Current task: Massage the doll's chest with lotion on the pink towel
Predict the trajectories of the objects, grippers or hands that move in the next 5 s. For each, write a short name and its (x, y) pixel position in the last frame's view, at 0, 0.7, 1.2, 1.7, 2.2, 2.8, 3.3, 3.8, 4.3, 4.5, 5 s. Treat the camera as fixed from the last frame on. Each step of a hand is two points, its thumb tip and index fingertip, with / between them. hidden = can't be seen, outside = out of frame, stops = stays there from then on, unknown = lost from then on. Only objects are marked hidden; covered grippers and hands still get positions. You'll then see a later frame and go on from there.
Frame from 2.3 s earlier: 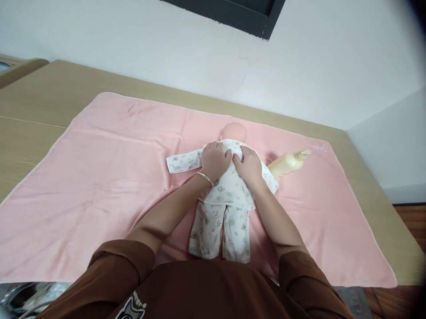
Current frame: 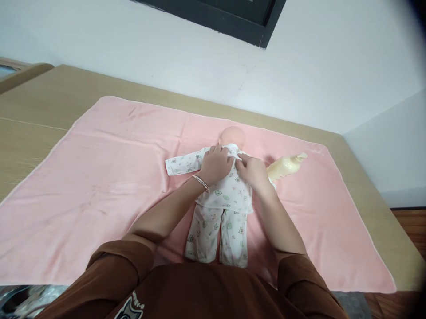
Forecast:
right hand: (238, 161)/(234, 161) (236, 159)/(236, 153) (235, 163)/(232, 158) (235, 158)/(236, 148) (235, 157)/(236, 147) (235, 157)/(237, 148) (235, 157)/(236, 147) (235, 158)/(235, 148) (236, 159)/(234, 155) (234, 160)/(231, 152) (237, 156)/(234, 149)

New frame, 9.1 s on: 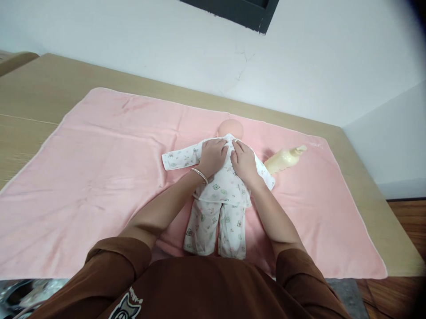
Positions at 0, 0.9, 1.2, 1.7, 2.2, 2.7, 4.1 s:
left hand: (226, 146)/(228, 143) (227, 151)/(229, 148) (226, 150)/(224, 150) (227, 152)/(227, 150) (225, 154)/(228, 152) (227, 152)/(227, 148) (220, 139)/(225, 139)

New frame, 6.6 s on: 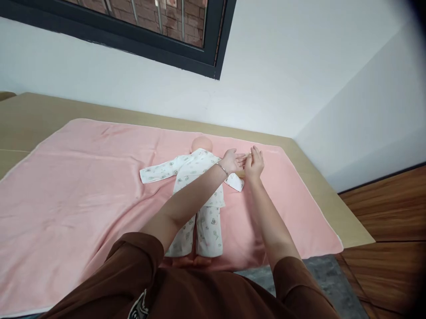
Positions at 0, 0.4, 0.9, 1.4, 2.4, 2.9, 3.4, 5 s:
left hand: (237, 149)/(246, 152) (219, 159)/(228, 160) (203, 156)/(212, 155) (185, 139)/(202, 140) (182, 142)/(193, 131) (214, 159)/(221, 144) (194, 156)/(196, 144) unknown
right hand: (251, 155)/(249, 147) (247, 158)/(251, 149) (250, 156)/(255, 146) (182, 162)/(185, 141) (167, 194)/(180, 152) (214, 162)/(217, 130) (159, 206)/(170, 157) (176, 186)/(178, 151)

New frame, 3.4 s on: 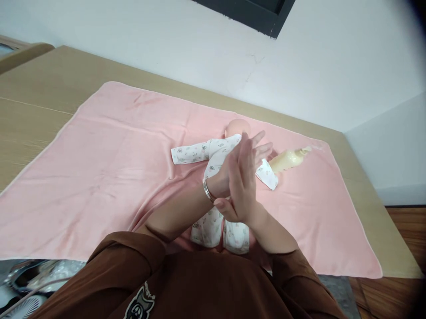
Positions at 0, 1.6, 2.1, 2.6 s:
right hand: (210, 211)/(234, 156) (226, 187)/(236, 145) (249, 181)/(248, 140) (252, 179)/(250, 142)

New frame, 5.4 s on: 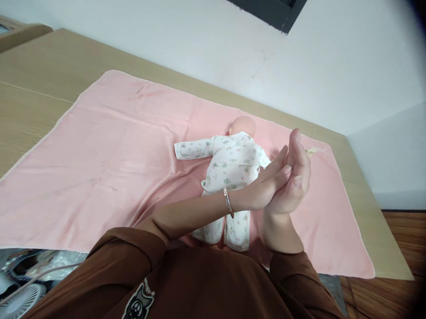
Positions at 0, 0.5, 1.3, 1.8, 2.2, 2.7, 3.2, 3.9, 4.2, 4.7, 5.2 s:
right hand: (306, 172)/(296, 134) (289, 177)/(294, 136) (238, 149)/(237, 139) (239, 150)/(242, 138) (239, 160)/(238, 148) (236, 159)/(234, 147) (238, 160)/(237, 148) (246, 146)/(246, 141) (247, 148)/(241, 142) (247, 148)/(245, 141) (247, 148)/(243, 145)

